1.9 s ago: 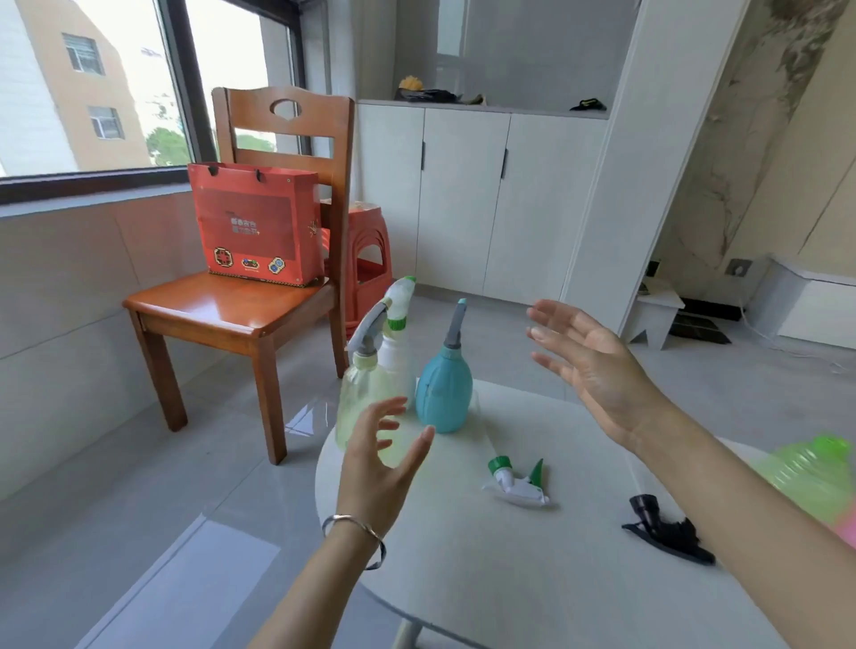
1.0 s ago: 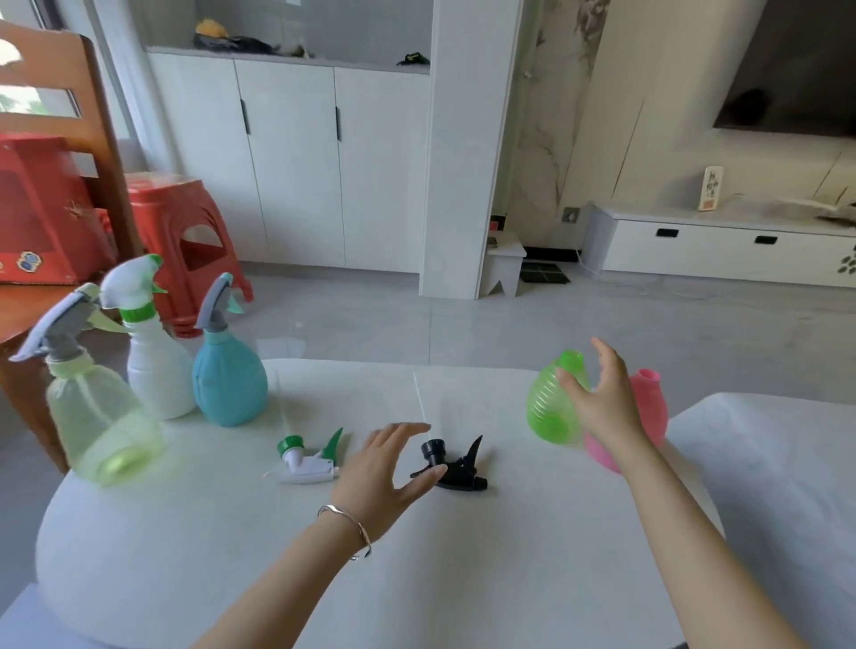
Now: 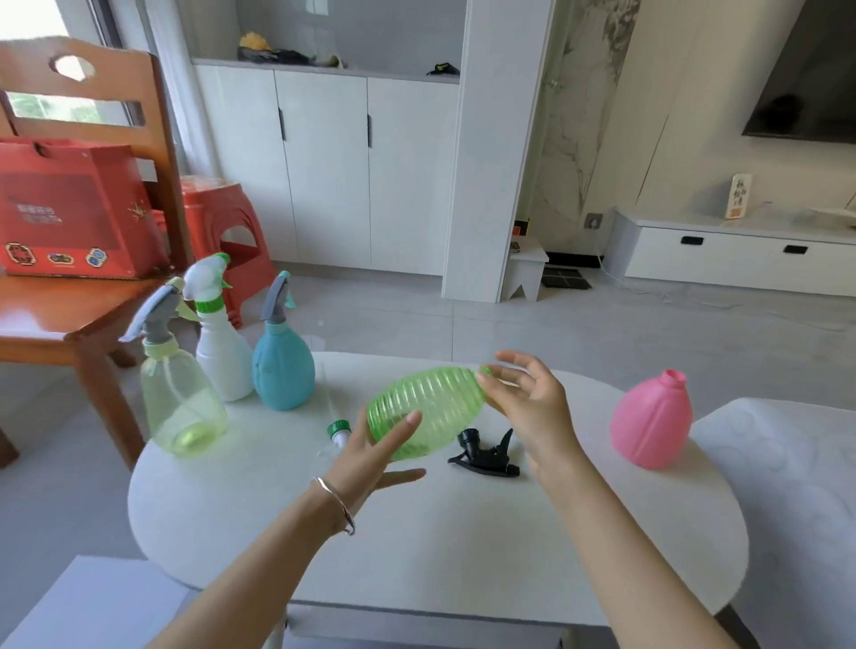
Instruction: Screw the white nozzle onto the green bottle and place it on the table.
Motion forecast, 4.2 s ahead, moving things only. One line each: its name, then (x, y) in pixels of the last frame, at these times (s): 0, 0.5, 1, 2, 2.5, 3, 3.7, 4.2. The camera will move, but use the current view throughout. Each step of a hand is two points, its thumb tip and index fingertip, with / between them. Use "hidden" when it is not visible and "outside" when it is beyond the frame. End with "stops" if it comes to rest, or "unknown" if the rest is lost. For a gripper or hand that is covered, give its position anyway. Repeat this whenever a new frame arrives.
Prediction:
green ribbed bottle: (425, 411) (261, 426) (253, 427) (335, 424) (314, 414) (364, 436) (380, 433) (378, 436)
white spray nozzle with green trigger: (341, 438) (341, 438) (370, 445) (484, 417) (509, 396) (461, 434) (476, 447) (479, 450)
left hand: (423, 416)/(405, 396) (244, 402)/(253, 401) (225, 405)/(236, 404) (311, 399)/(326, 404) (283, 390)/(316, 406) (347, 401)/(359, 414) (356, 417)/(351, 389) (348, 429)/(364, 409)
right hand: (475, 376)/(491, 357) (378, 445)/(380, 422) (356, 453)/(356, 425) (478, 391)/(479, 424) (509, 375)/(497, 390) (423, 439)/(426, 418) (437, 425)/(441, 435) (440, 422)/(445, 444)

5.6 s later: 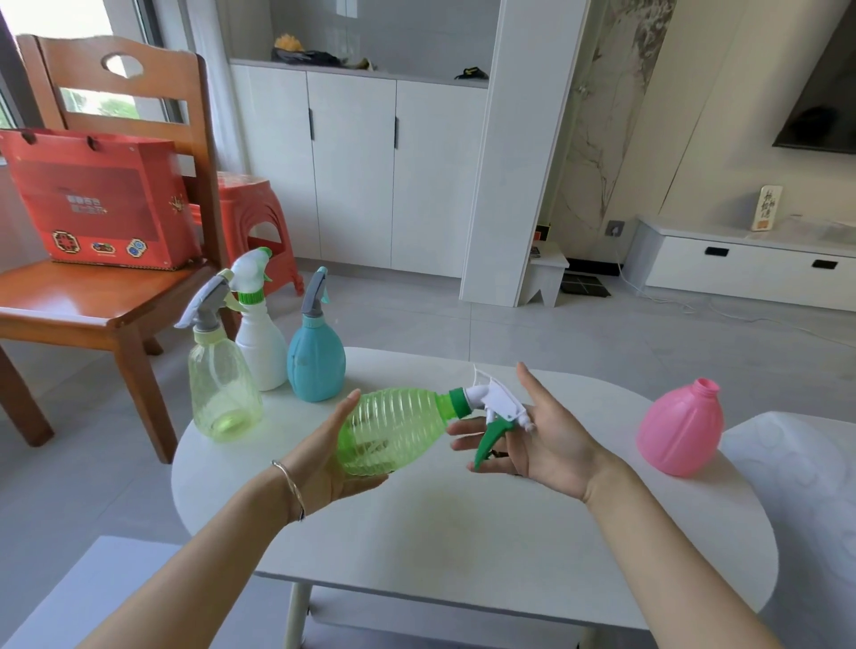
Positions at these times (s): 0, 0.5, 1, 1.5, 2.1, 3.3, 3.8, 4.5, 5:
green ribbed bottle: (392, 430) (405, 410) (420, 410) (418, 410) (414, 417) (418, 402) (419, 398) (417, 429) (357, 383)
white spray nozzle with green trigger: (496, 408) (505, 364) (520, 363) (517, 369) (513, 377) (515, 373) (521, 362) (500, 354) (389, 293)
left hand: (366, 394)/(383, 419) (376, 391)/(406, 404) (384, 382)/(423, 407) (394, 393)/(396, 375) (373, 374)/(414, 408) (394, 384)/(398, 367) (401, 389)/(410, 376) (399, 408)/(433, 422) (341, 378)/(347, 355)
right hand: (513, 364)/(453, 399) (469, 372)/(463, 359) (485, 373)/(481, 358) (483, 378)/(479, 362) (478, 385)/(474, 370) (483, 375)/(480, 365) (493, 367)/(488, 352) (478, 373)/(458, 359) (387, 383)/(381, 369)

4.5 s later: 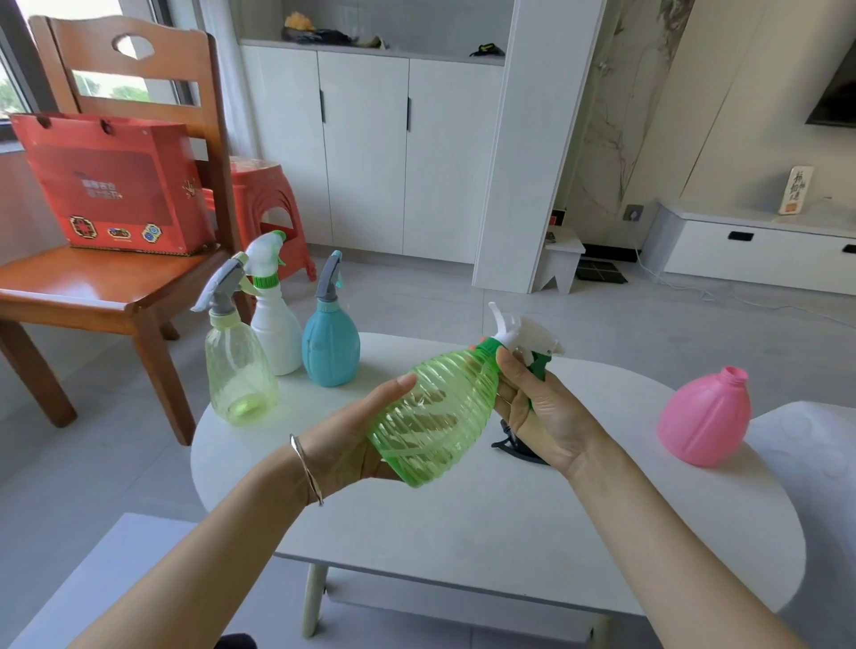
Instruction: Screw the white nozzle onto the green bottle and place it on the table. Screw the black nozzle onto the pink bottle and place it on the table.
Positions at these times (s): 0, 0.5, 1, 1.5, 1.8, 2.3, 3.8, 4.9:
green ribbed bottle: (436, 415) (374, 368) (331, 366) (310, 396) (297, 398) stops
white spray nozzle with green trigger: (523, 339) (406, 275) (358, 277) (314, 322) (297, 324) (292, 323) stops
pink bottle: (704, 419) (704, 419) (704, 419) (704, 419) (704, 419) (704, 419) (704, 419) (477, 383)
left hand: (419, 393)/(452, 408) (358, 362)/(363, 339) (257, 352)/(253, 326) (253, 384)/(196, 353) (251, 388)/(202, 358) (254, 389)/(208, 361) (530, 430)/(501, 394) (465, 364)/(470, 376)
right hand: (499, 358)/(477, 344) (405, 368)/(398, 354) (321, 378)/(343, 346) (296, 420)/(324, 368) (287, 424)/(315, 373) (284, 421)/(311, 371) (639, 388)/(724, 351) (533, 401)/(539, 374)

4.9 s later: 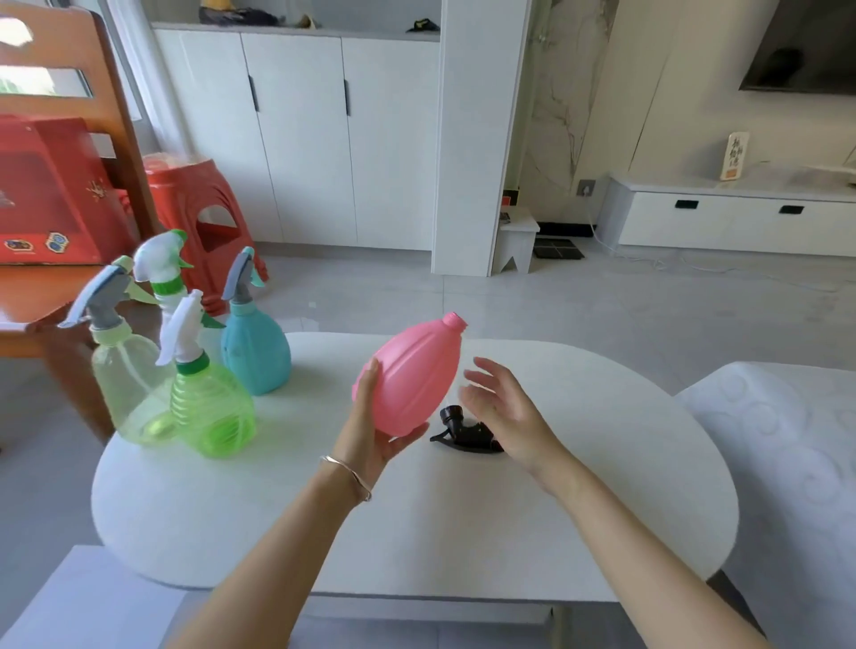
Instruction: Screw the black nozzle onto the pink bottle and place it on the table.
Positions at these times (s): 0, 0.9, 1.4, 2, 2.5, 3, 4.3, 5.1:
pink bottle: (412, 376) (344, 404) (361, 412) (388, 423) (391, 402) (398, 427) (391, 426) (385, 413)
black spray nozzle: (467, 434) (522, 366) (518, 380) (490, 389) (494, 397) (494, 404) (487, 410) (483, 410)
left hand: (381, 359)/(398, 370) (311, 384)/(320, 397) (335, 391)/(334, 401) (356, 388)/(376, 410) (360, 415)/(373, 383) (355, 394)/(378, 403) (350, 398)/(373, 405) (357, 410)/(353, 374)
right hand: (454, 391)/(466, 361) (531, 348)/(516, 352) (513, 364)/(504, 372) (459, 399)/(460, 378) (471, 395)/(466, 385) (467, 399)/(467, 397) (458, 406)/(456, 402) (447, 402)/(447, 400)

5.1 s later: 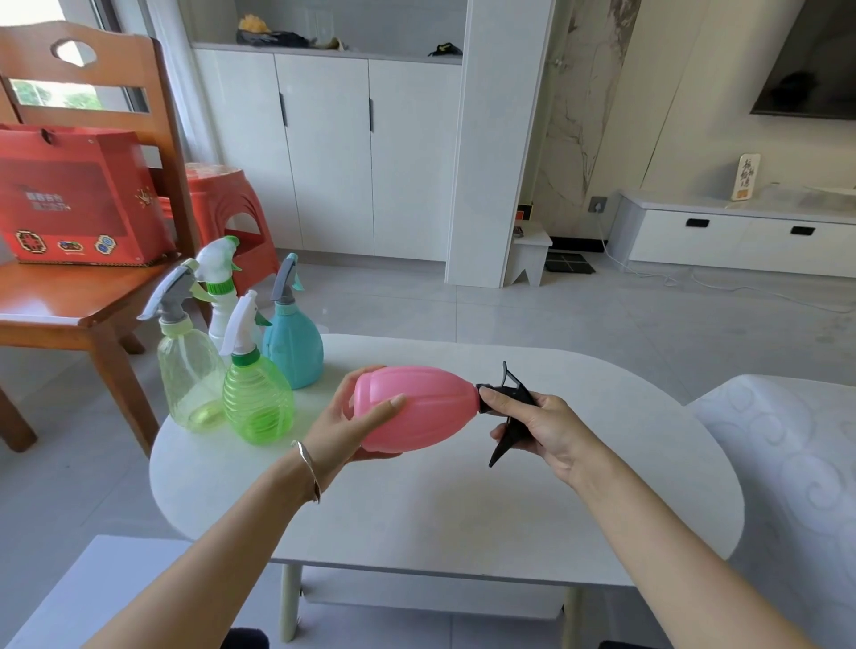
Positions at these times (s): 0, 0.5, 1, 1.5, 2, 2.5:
pink bottle: (416, 408) (416, 441) (385, 375) (174, 411) (158, 467) (179, 456)
black spray nozzle: (511, 405) (501, 381) (417, 276) (173, 278) (140, 379) (182, 367)
left hand: (403, 399)/(394, 370) (391, 405)/(429, 426) (369, 378)/(369, 338) (133, 407)/(161, 353) (158, 443)/(154, 406) (168, 456)/(165, 410)
right hand: (480, 396)/(478, 396) (490, 379)/(494, 360) (392, 367)/(417, 323) (172, 436)/(214, 366) (162, 487)/(179, 418) (187, 475)/(209, 411)

